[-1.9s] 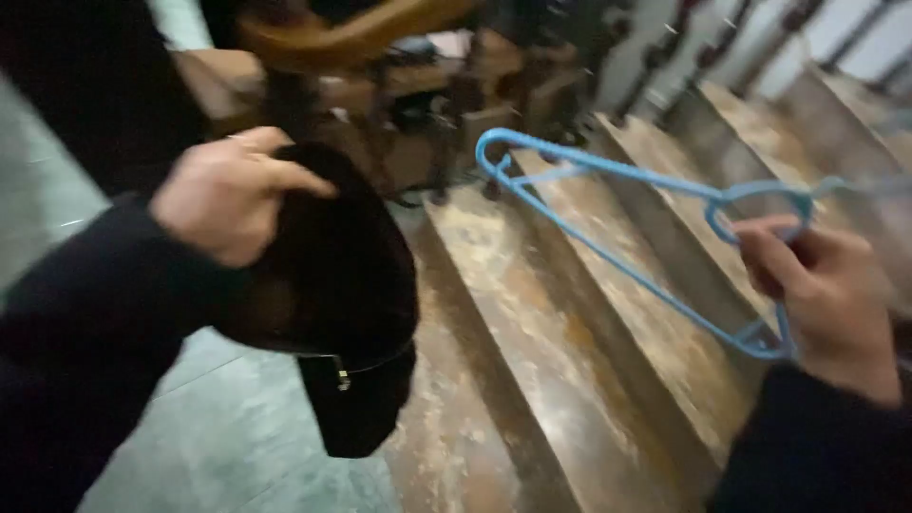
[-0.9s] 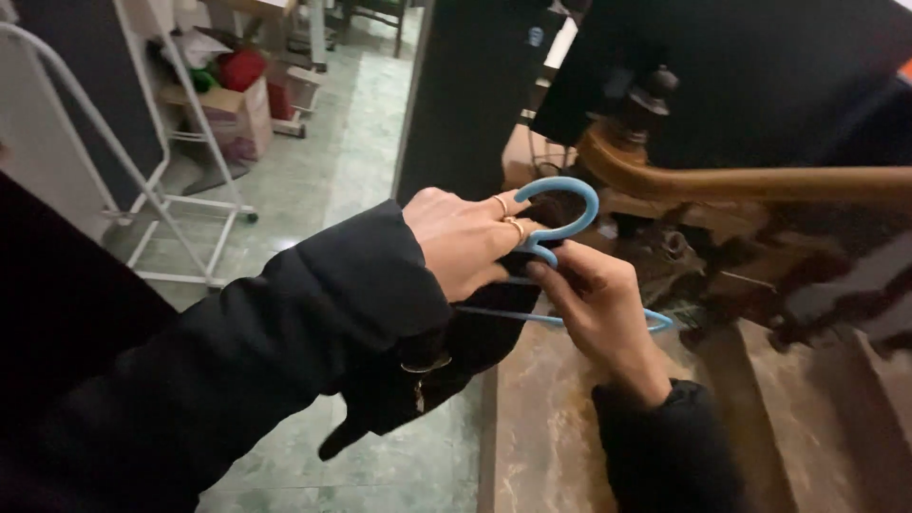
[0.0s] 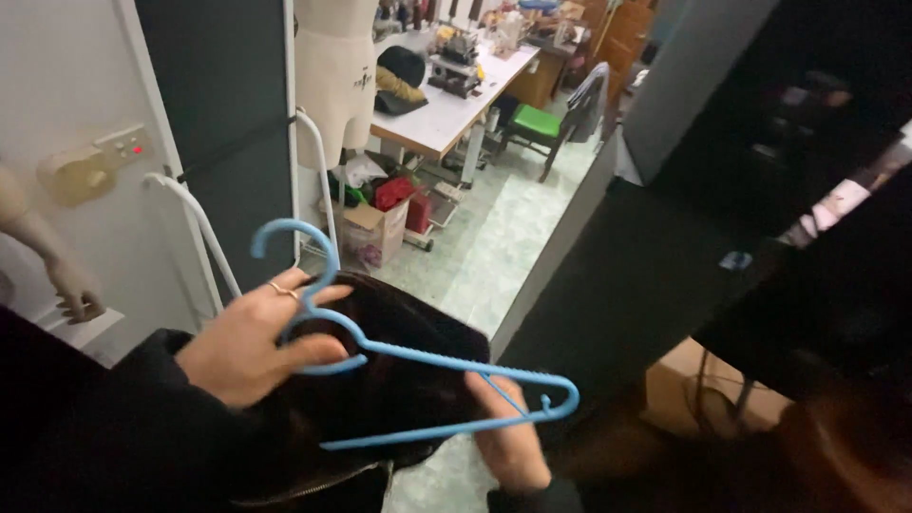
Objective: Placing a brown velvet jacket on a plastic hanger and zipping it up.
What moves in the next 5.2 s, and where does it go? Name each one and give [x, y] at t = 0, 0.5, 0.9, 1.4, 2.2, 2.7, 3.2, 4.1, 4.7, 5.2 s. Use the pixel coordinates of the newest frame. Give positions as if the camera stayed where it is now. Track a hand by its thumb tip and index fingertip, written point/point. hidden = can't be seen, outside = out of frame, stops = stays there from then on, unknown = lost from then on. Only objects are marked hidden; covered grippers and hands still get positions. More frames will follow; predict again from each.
brown velvet jacket: [373, 406] [403, 195] [426, 119] [501, 75] [578, 62] [630, 72] [669, 71] [701, 86] [699, 93] [697, 74]
blue plastic hanger: [349, 373] [358, 162] [423, 96] [493, 38] [574, 38] [637, 59] [678, 64] [726, 74] [726, 70] [720, 64]
left hand: [338, 345]/[350, 288] [368, 142]/[353, 164] [435, 80]/[417, 97] [499, 20]/[486, 38] [585, 24]/[569, 33] [649, 48]/[635, 57] [689, 51]/[675, 59] [712, 74]/[710, 80] [717, 77]/[720, 85] [718, 65]/[728, 62]
right hand: [467, 378]/[467, 386] [489, 138]/[483, 151] [505, 83]/[497, 87] [557, 81]/[559, 75] [646, 70]/[641, 80] [683, 65]/[683, 66] [695, 69]/[702, 65] [736, 70]/[735, 73] [746, 41]/[741, 49] [747, 47]/[739, 55]

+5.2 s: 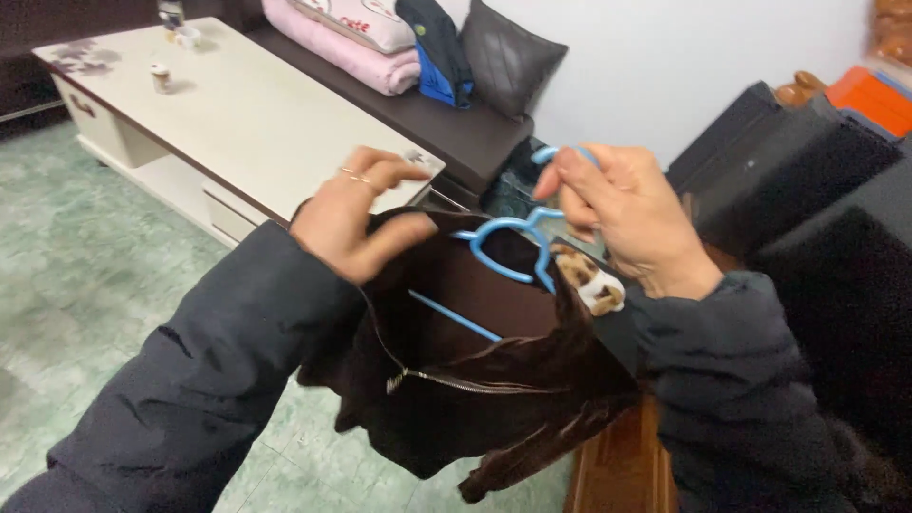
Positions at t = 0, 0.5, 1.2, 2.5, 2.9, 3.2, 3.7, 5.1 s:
brown velvet jacket: [463, 370] [450, 361] [429, 318] [368, 259] [368, 286] [367, 302] [317, 290] [193, 243]
blue plastic hanger: [502, 268] [497, 246] [478, 213] [438, 164] [417, 166] [431, 164] [406, 158] [294, 104]
left hand: [429, 224]/[428, 174] [473, 233]/[461, 214] [448, 200]/[437, 179] [476, 308]/[456, 253] [445, 325]/[439, 303] [311, 304]/[314, 305] [295, 244]/[243, 241] [125, 211]/[127, 183]
right hand: [557, 153]/[545, 198] [556, 293]/[613, 273] [571, 186]/[579, 162] [543, 230]/[539, 225] [516, 228]/[513, 222] [520, 229]/[519, 223] [492, 222]/[495, 224] [371, 161]/[378, 167]

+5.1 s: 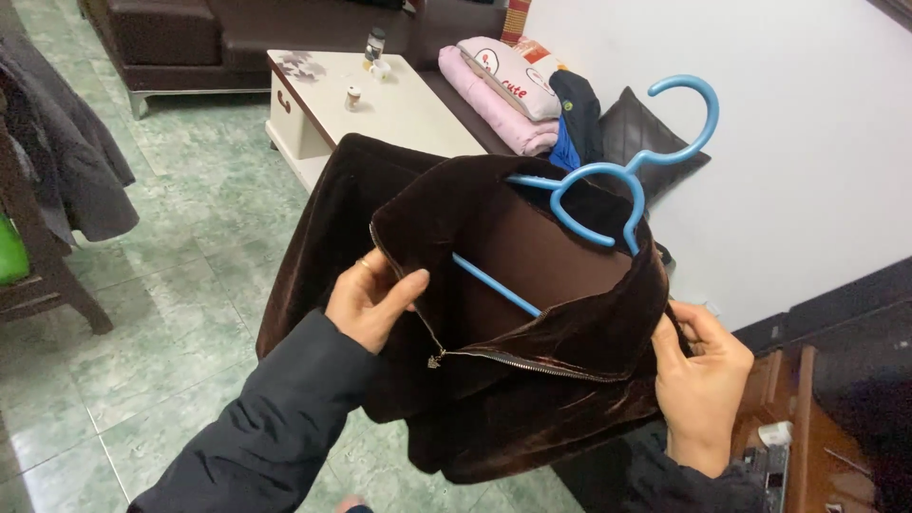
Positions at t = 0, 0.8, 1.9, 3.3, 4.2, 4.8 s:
brown velvet jacket: [463, 321] [458, 167] [438, 91] [134, 34] outside outside
blue plastic hanger: [589, 228] [526, 91] [479, 34] outside outside outside
left hand: [423, 277]/[425, 249] [528, 196]/[533, 183] [350, 5]/outside outside outside outside
right hand: [654, 306]/[650, 309] [577, 150]/[576, 154] [531, 84]/[531, 84] [245, 4]/outside outside outside

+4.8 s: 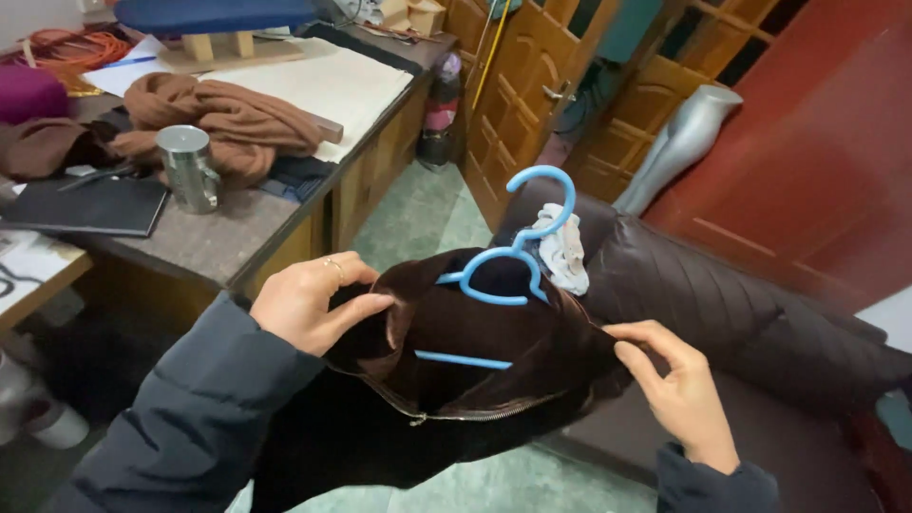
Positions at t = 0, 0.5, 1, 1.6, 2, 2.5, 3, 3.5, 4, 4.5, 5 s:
brown velvet jacket: [435, 399] [422, 212] [452, 104] [414, 84] [379, 62] [356, 98] [358, 88] [355, 91] [355, 94] [354, 90] [351, 98]
blue plastic hanger: [494, 295] [454, 148] [466, 68] [445, 61] [397, 27] [326, 75] [339, 55] stops
left hand: [385, 299]/[375, 286] [382, 132]/[374, 138] [414, 81]/[400, 72] [357, 67]/[338, 58] [339, 79]/[336, 86] [312, 85]/[301, 94] [384, 114]/[380, 114] [385, 112]/[381, 111] [385, 112]/[380, 110] [376, 102]/[371, 103] [374, 109]/[370, 111]
right hand: [619, 345]/[604, 338] [518, 164]/[518, 166] [512, 76]/[512, 79] [481, 47]/[476, 49] [430, 27]/[428, 29] [361, 66]/[363, 68] [366, 49]/[366, 50] [376, 84]/[369, 79] [367, 82]/[367, 82] [370, 72]/[370, 71] [362, 76]/[364, 75]

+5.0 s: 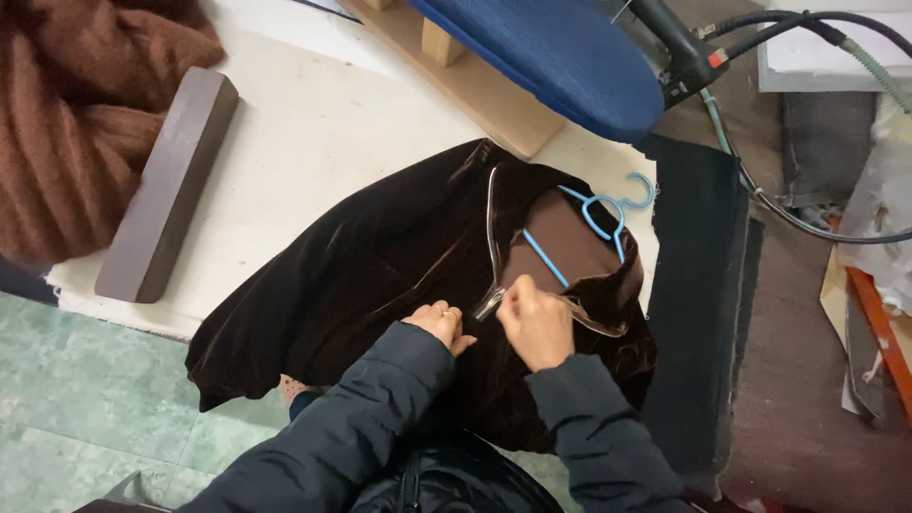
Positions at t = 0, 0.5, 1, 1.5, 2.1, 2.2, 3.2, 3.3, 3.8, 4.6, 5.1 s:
brown velvet jacket: [442, 285] [439, 286] [444, 280] [440, 277] [468, 280] [469, 277] [456, 277] [454, 279] [455, 281] [454, 282] [472, 286]
left hand: [470, 343]/[453, 336] [470, 344]/[452, 336] [488, 322]/[487, 311] [497, 286]/[504, 277] [528, 303]/[524, 280] [529, 301]/[534, 274] [483, 328]/[478, 334] [479, 330]/[478, 333] [473, 339]/[472, 334] [476, 328]/[469, 335] [516, 258]/[499, 240]
right hand: [509, 298]/[514, 302] [532, 284]/[538, 286] [517, 306]/[521, 306] [526, 304]/[527, 304] [496, 321]/[493, 323] [490, 323]/[485, 321] [500, 327]/[498, 327] [495, 327]/[497, 331] [478, 324]/[490, 332] [496, 315]/[505, 313] [500, 305]/[501, 307]

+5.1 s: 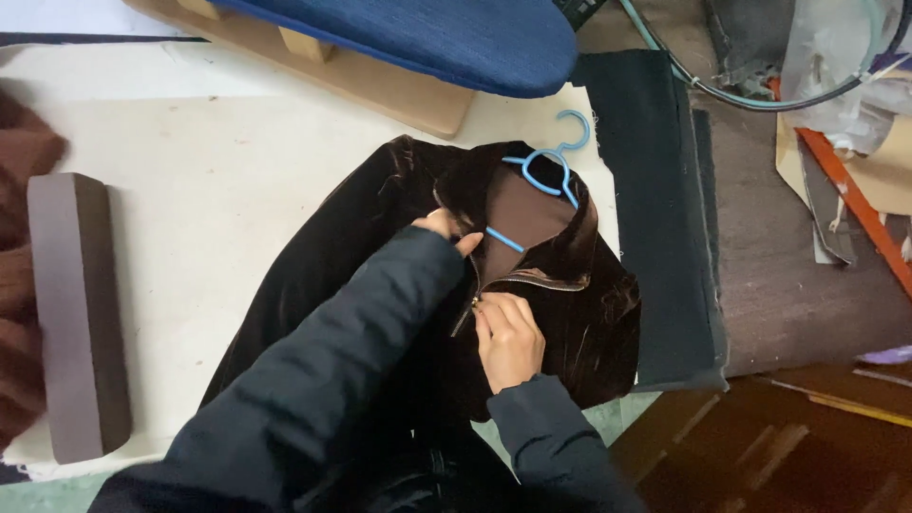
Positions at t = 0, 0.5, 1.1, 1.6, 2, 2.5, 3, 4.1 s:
brown velvet jacket: [442, 292] [436, 287] [438, 290] [439, 289] [450, 300] [465, 293] [451, 296] [520, 347]
blue plastic hanger: [542, 182] [542, 182] [542, 182] [542, 182] [542, 182] [538, 183] [532, 187] [752, 245]
left hand: [476, 242]/[453, 227] [465, 326]/[485, 274] [470, 333]/[487, 264] [469, 335]/[485, 262] [463, 229]/[438, 212] [447, 180]/[444, 179] [549, 270]/[550, 247] [303, 338]/[288, 295]
right hand: [476, 309]/[477, 310] [479, 306]/[483, 306] [472, 323]/[472, 326] [491, 290]/[496, 289] [488, 318]/[492, 323] [581, 254]/[582, 240] [574, 271]/[580, 254] [871, 391]/[887, 385]

